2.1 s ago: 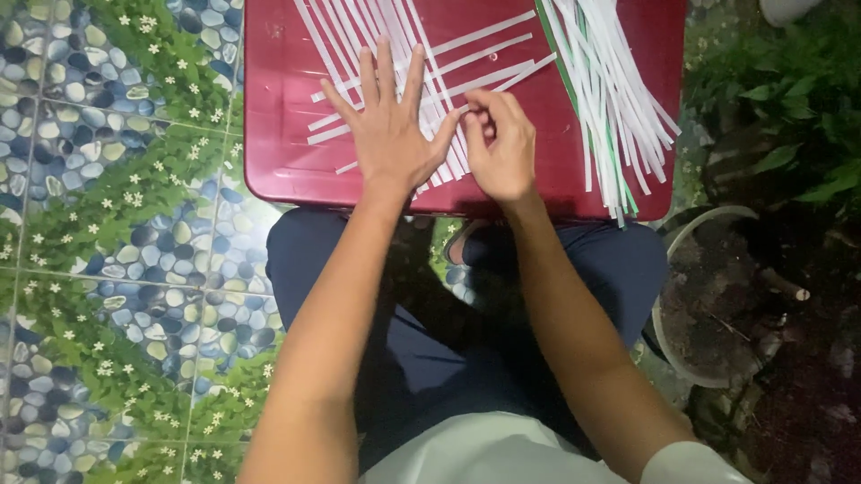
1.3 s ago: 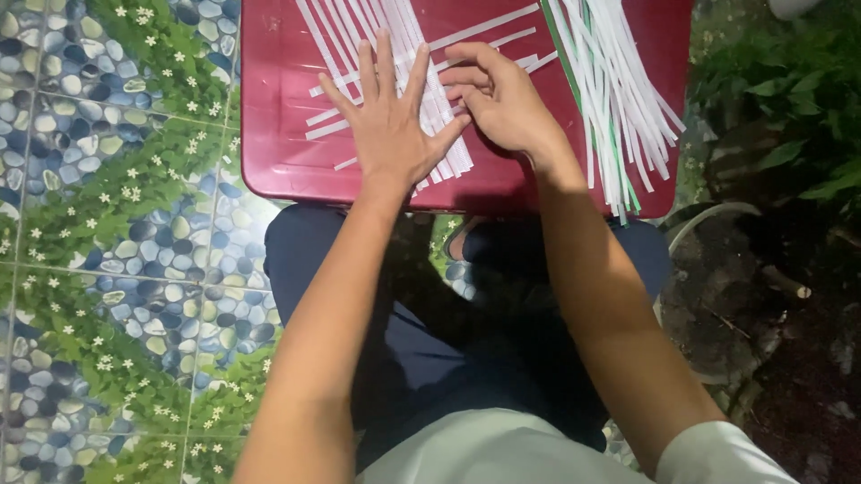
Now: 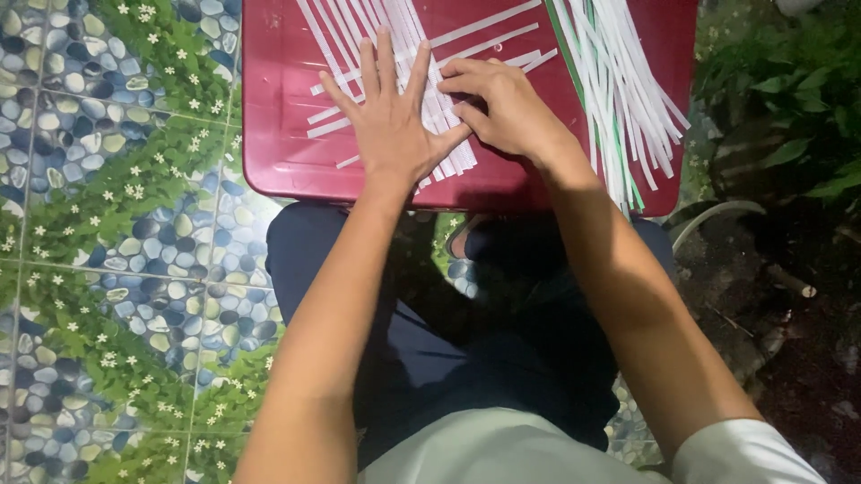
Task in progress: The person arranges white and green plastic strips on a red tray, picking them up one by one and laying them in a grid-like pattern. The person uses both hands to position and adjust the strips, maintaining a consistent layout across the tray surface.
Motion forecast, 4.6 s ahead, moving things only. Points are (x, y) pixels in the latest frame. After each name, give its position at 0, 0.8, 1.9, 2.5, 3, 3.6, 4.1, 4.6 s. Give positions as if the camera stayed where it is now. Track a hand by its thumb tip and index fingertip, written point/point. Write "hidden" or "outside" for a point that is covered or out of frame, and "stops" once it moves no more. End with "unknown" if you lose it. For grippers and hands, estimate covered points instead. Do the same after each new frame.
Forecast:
left hand: (477, 115)/(428, 36) (479, 116)/(429, 35) (479, 120)/(427, 36) (482, 121)/(429, 33) (484, 125)/(432, 39) stops
right hand: (455, 106)/(439, 86) (456, 109)/(440, 79) (458, 107)/(444, 73) (603, 104)/(620, 73) (512, 115)/(489, 87) (511, 129)/(490, 102) (596, 116)/(619, 95) (626, 115)/(626, 115)

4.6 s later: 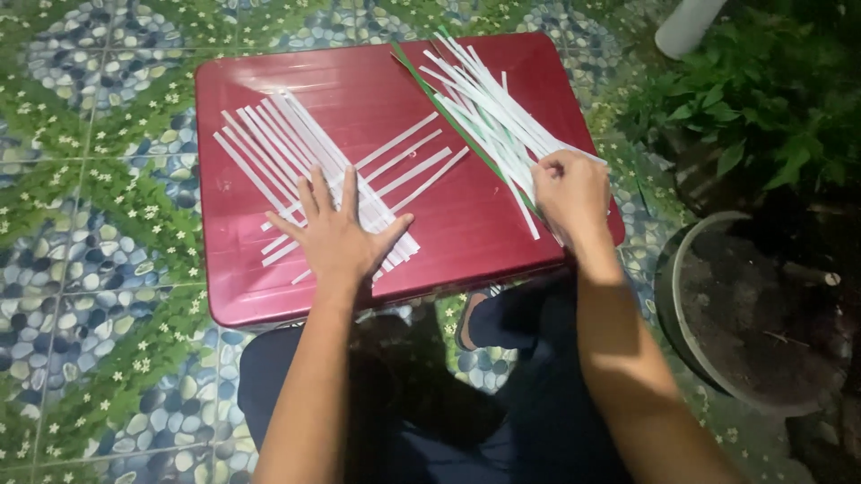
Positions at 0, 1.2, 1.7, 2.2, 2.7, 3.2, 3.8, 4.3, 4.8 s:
white plastic strip: hidden hidden (547, 230) (552, 225) (528, 240) (538, 236) (476, 233) (454, 223) (464, 210)
right hand: (537, 172)/(538, 172) (612, 118)/(596, 124) (486, 185)/(479, 180) (501, 176)/(494, 168) (478, 198)/(469, 193) (478, 191)/(470, 186) (433, 204)/(419, 192) (418, 193)/(405, 182) (414, 173)/(405, 179)

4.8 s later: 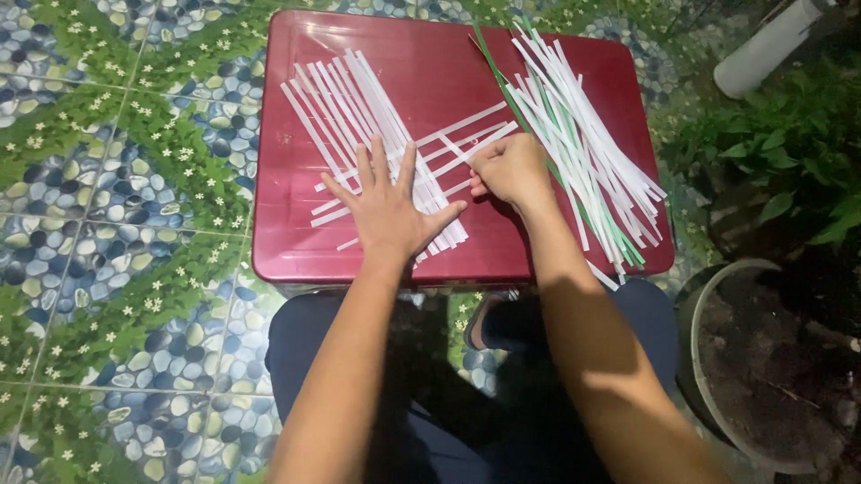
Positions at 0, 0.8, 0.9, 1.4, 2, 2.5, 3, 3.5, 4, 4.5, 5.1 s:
white plastic strip: (525, 210) (477, 190) (473, 187) (467, 191) (449, 184) (432, 155) (419, 141) (416, 137) (416, 137) (420, 139) (423, 141)
left hand: (467, 204)/(413, 144) (469, 202)/(413, 144) (467, 202)/(413, 143) (469, 203)/(415, 144) (456, 199)/(415, 142) (462, 193)/(413, 140) (461, 194)/(414, 142) (457, 195)/(415, 141) (453, 190)/(414, 141) (454, 192)/(415, 141) (459, 194)/(417, 144)
right hand: (481, 164)/(470, 168) (480, 193)/(473, 182) (468, 190)/(468, 174) (487, 205)/(479, 194) (472, 213)/(469, 203) (476, 225)/(465, 207) (477, 232)/(466, 209) (469, 231)/(462, 208) (464, 227)/(458, 208) (464, 222)/(457, 203) (465, 178)/(433, 137)

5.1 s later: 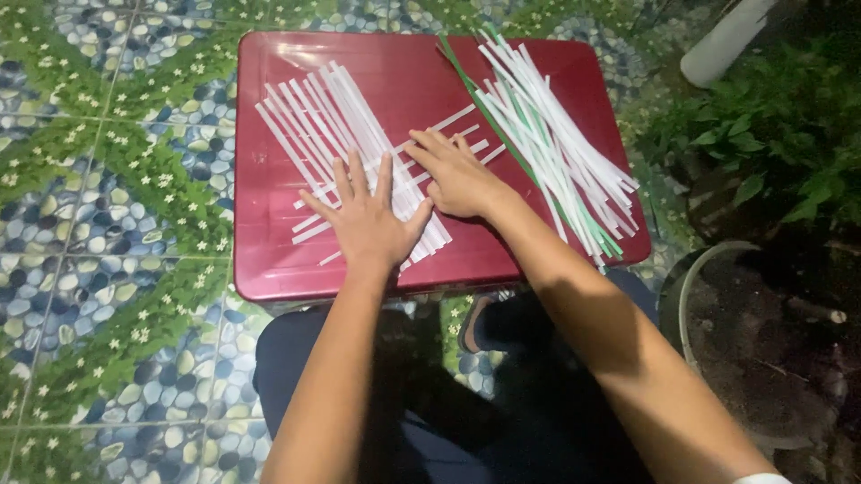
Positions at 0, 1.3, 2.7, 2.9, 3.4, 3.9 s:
white plastic strip: hidden (570, 143) (593, 203) (592, 207) (579, 225) (609, 211)
right hand: (439, 186)/(404, 148) (561, 150)/(565, 153) (578, 182)/(569, 175) (579, 187)/(567, 177) (554, 203)/(539, 198) (595, 188)/(583, 185)

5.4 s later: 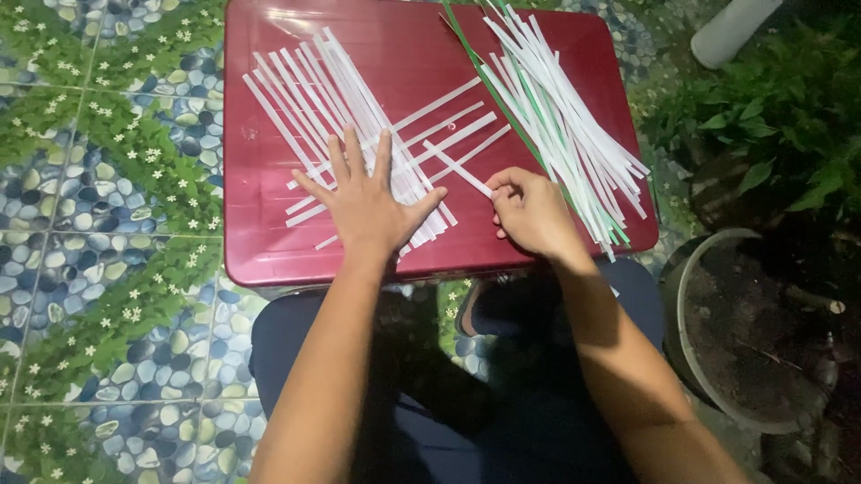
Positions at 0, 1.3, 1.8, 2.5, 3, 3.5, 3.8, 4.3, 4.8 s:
white plastic strip: (521, 215) (492, 203) (490, 200) (489, 201) (489, 201) (487, 200) (480, 195) (460, 186) (463, 203)
right hand: (498, 199)/(485, 191) (479, 186)/(467, 178) (478, 185)/(466, 174) (477, 183)/(465, 175) (477, 182)/(465, 177) (476, 181)/(465, 173) (474, 178)/(462, 170) (455, 175)/(442, 162) (481, 217)/(471, 201)

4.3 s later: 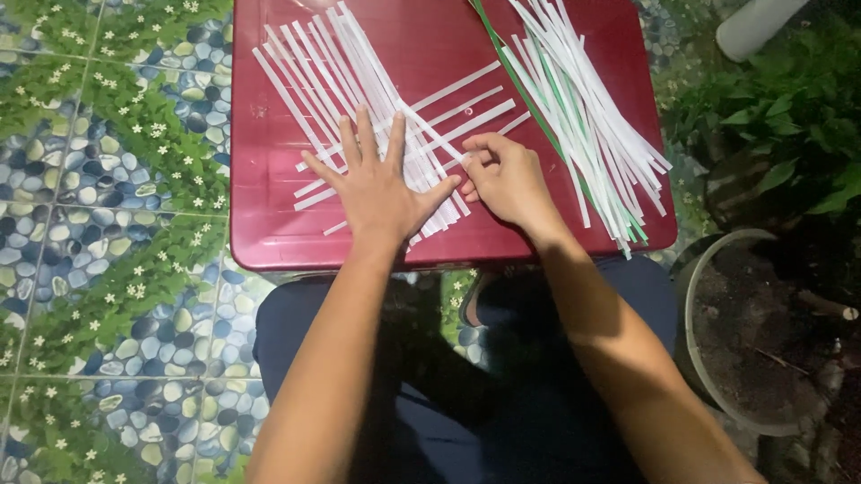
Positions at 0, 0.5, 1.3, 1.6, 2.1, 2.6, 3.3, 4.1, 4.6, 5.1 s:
white plastic strip: (478, 175) (480, 193) (483, 179) (513, 183) (544, 187) (582, 187) (531, 201) (519, 205) stops
right hand: (474, 163)/(460, 149) (498, 208)/(488, 190) (503, 197)/(494, 183) (531, 200)/(523, 191) (560, 198)/(552, 195) (599, 201)/(591, 193) (537, 210)/(526, 202) (523, 211)/(512, 201) (517, 211)/(506, 201) (523, 212)/(514, 203)

